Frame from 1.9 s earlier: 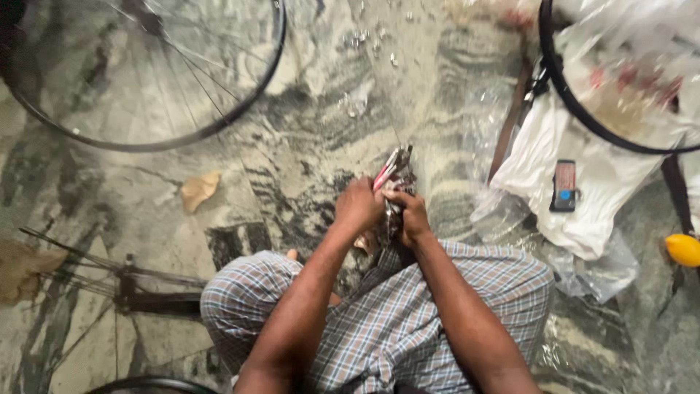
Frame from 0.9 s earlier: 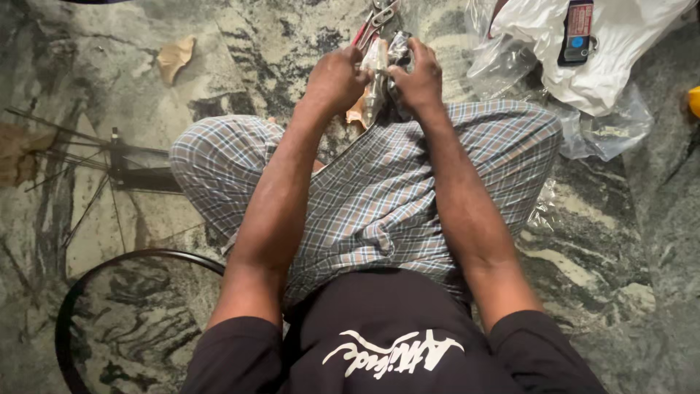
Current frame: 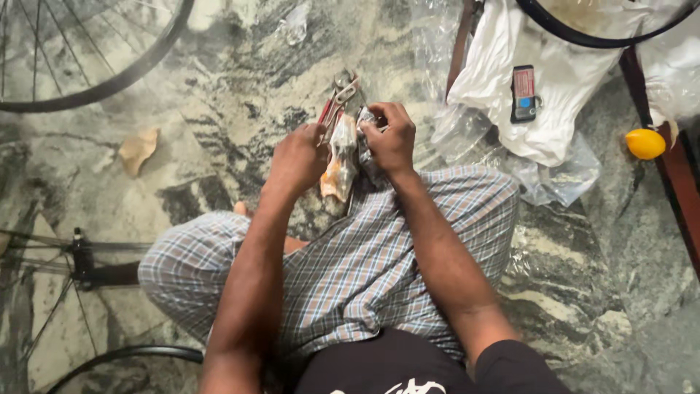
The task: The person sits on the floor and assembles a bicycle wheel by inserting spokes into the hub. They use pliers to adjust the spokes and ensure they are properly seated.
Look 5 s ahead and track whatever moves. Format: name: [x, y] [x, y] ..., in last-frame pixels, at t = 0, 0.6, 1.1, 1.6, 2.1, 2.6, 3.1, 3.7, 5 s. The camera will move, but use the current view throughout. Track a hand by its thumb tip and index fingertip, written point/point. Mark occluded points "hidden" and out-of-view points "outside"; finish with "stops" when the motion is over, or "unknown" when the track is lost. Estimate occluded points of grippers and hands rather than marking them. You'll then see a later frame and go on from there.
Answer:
small silver wheel hub: hidden hidden hidden hidden hidden [324, 126] [317, 122] [351, 99] [340, 91]
maroon printed plastic wrapper: [367, 126] [374, 133] [358, 123] [359, 130] [362, 131] [323, 129] [317, 122] [356, 133] [403, 87]
left hand: [326, 145]/[325, 131] [329, 122]/[327, 118] [364, 153]/[349, 132] [377, 160]/[364, 132] [360, 147]/[350, 134] [311, 92]/[318, 105] [294, 90]/[308, 103] [358, 128]/[351, 134] [296, 94]/[314, 117]
right hand: [368, 123]/[375, 109] [364, 124]/[372, 120] [380, 103]/[374, 107] [369, 117]/[367, 114] [377, 105]/[374, 110] [332, 149]/[325, 142] [323, 144]/[316, 145] [355, 134]/[349, 130] [437, 102]/[447, 98]

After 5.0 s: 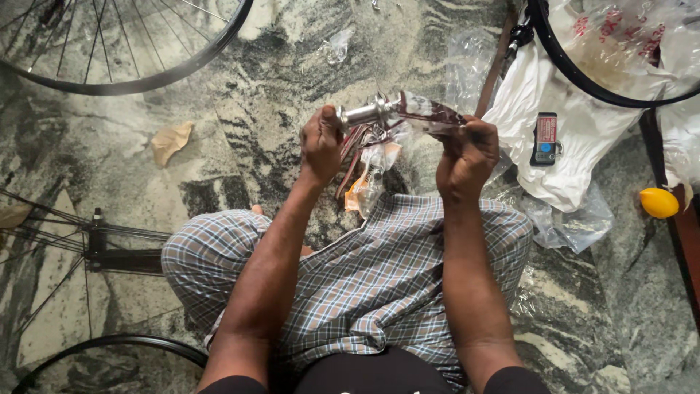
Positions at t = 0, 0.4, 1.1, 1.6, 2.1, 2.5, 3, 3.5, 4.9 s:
small silver wheel hub: [366, 112] [365, 129] [400, 181] [402, 182] [403, 184] [401, 173] [398, 160] [397, 141] [370, 138]
maroon printed plastic wrapper: [429, 113] [448, 116] [419, 109] [411, 133] hidden hidden hidden hidden hidden
left hand: [326, 111]/[338, 133] [343, 115]/[343, 142] [396, 167]/[380, 178] [403, 176]/[416, 174] [459, 368]/[477, 367] [419, 196]/[425, 186] [388, 150]/[380, 142] [363, 133]/[361, 148] [333, 121]/[344, 139]
right hand: [461, 129]/[471, 127] [484, 124]/[499, 120] [466, 123]/[474, 115] [451, 124]/[456, 119] [436, 140]/[436, 125] [442, 152]/[436, 137] [403, 172]/[402, 152] [420, 166]/[423, 130] [396, 145]/[395, 124]

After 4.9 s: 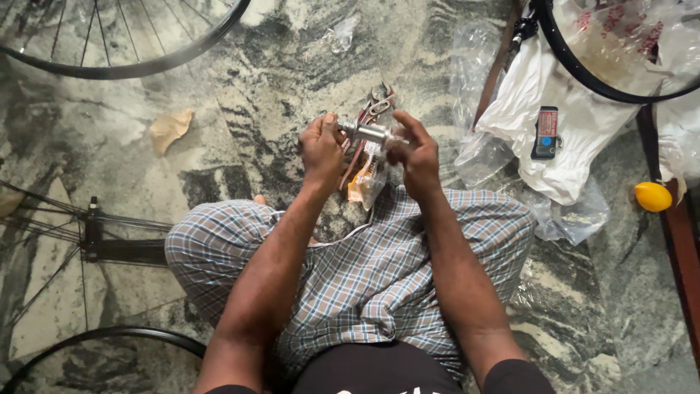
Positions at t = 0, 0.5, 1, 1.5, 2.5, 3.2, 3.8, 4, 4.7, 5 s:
small silver wheel hub: [366, 132] [337, 132] [357, 160] [365, 166] stops
large silver wheel hub: hidden hidden hidden hidden hidden hidden [381, 136] [383, 139] [362, 130] [358, 135]
orange and white plastic wrapper: [366, 177] [371, 156] [387, 150] [389, 139] [357, 148] [376, 142] [379, 135] [376, 137] [360, 133] [360, 138]
left hand: [330, 114]/[341, 132] [313, 106]/[311, 125] [335, 147]/[332, 151] [367, 136]/[353, 126] [341, 102]/[347, 98] [373, 120]/[366, 127] [337, 104]/[349, 112] [360, 112]/[373, 111] [319, 98]/[338, 94] [296, 94]/[327, 93]
right hand: [393, 139]/[392, 119] [384, 145]/[399, 125] [390, 147]/[413, 120] [385, 147]/[408, 120] [354, 153]/[345, 152] [381, 139]/[369, 133] [393, 158]/[395, 127] [391, 167]/[393, 131] [399, 145]/[397, 147] [403, 147]/[405, 147]

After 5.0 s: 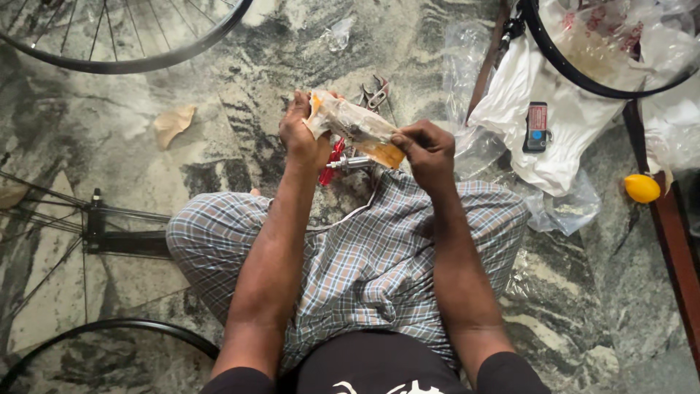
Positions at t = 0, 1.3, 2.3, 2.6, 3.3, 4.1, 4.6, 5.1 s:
large silver wheel hub: [352, 129] [348, 163] [370, 183] [355, 183] [300, 134] [272, 176] [221, 231] [146, 254]
orange and white plastic wrapper: [353, 127] [502, 111] [430, 107] [575, 79] [566, 73] stops
left hand: [293, 92]/[322, 91] [359, 113]/[366, 113] [401, 150]/[406, 137] [397, 137]/[396, 142] [283, 90]/[290, 84] [219, 170]/[241, 131] [110, 281]/[150, 217] [18, 314]/[78, 257]
right hand: [395, 139]/[397, 139] [541, 123]/[527, 120] [430, 119]/[423, 127] [543, 92]/[532, 76] [288, 170]/[288, 153] [299, 180]/[275, 146] [252, 197]/[224, 188] [201, 217]/[189, 218]

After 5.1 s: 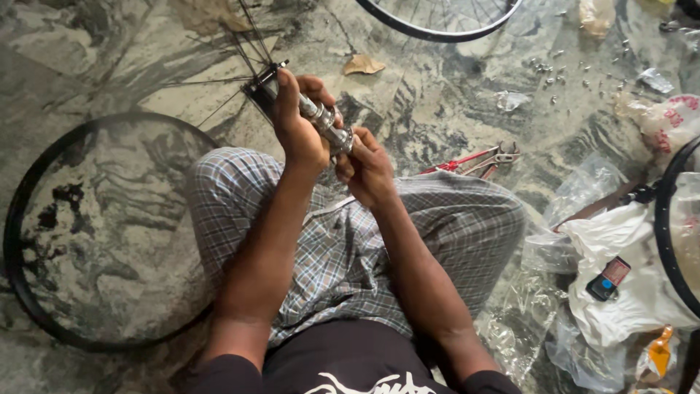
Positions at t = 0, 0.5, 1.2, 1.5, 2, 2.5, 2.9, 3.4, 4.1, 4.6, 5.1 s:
large silver wheel hub: [326, 124] [287, 75] [273, 63] [269, 64] [265, 63] [253, 75] [255, 74] [265, 70] [230, 87] [290, 66] [384, 95]
black hub with spokes: [264, 78] [264, 78] [277, 51] [276, 35] [267, 16] [267, 16] [267, 16] [284, 44] [274, 47] stops
bundle of black spokes: [265, 104] [265, 104] [265, 104] [265, 104] [265, 104] [296, 89] [308, 101] [308, 101] [280, 88] [330, 117] [423, 134]
brown paper scrap: [363, 65] [363, 65] [363, 65] [363, 65] [363, 65] [363, 65] [363, 65] [379, 53] [383, 3] stops
left hand: [277, 77]/[314, 87] [259, 30]/[268, 41] [239, 26]/[247, 38] [232, 27]/[240, 41] [223, 32]/[233, 42] [208, 52]/[217, 61] [209, 55]/[220, 61] [222, 48]/[231, 55] [174, 71]/[190, 79] [279, 32]/[282, 41] [399, 87]/[385, 86]
right hand: [358, 139]/[348, 134] [335, 137]/[341, 130] [321, 109]/[326, 83] [327, 104]/[330, 84] [310, 133]/[319, 111] [271, 133]/[266, 120] [271, 131]/[263, 117] [328, 108]/[319, 84] [298, 128]/[298, 109] [352, 153]/[338, 128] [405, 142]/[407, 118]

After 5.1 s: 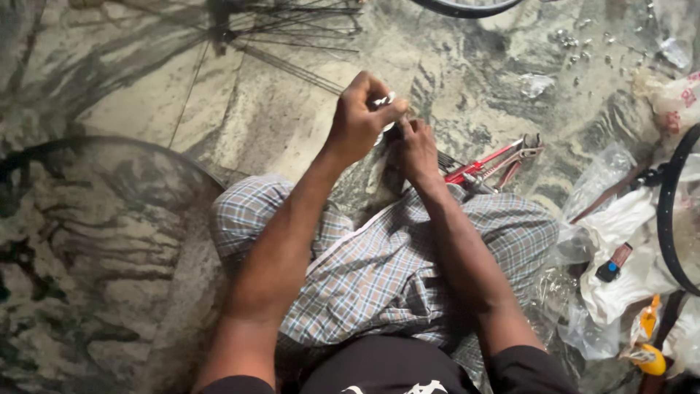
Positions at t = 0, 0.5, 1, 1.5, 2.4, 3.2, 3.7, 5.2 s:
large silver wheel hub: [383, 112] [383, 126] [418, 149] [469, 175] [590, 30] [582, 63] [579, 51] [588, 57]
small bunch of black spokes: hidden hidden [518, 133] [499, 169] outside [689, 172] [631, 154] outside
left hand: [403, 103]/[384, 100] [397, 124]/[382, 118] [433, 138]/[431, 137] [492, 162]/[491, 151] [602, 41]/[614, 23] [597, 72]/[603, 55] [594, 62]/[606, 48] [621, 66]/[621, 53]
right hand: [396, 144]/[400, 117] [440, 143]/[443, 138] [499, 148]/[495, 142] [476, 178]/[471, 177] [638, 89]/[628, 83] [625, 120]/[620, 107] [585, 110]/[578, 103] [676, 124]/[661, 111]

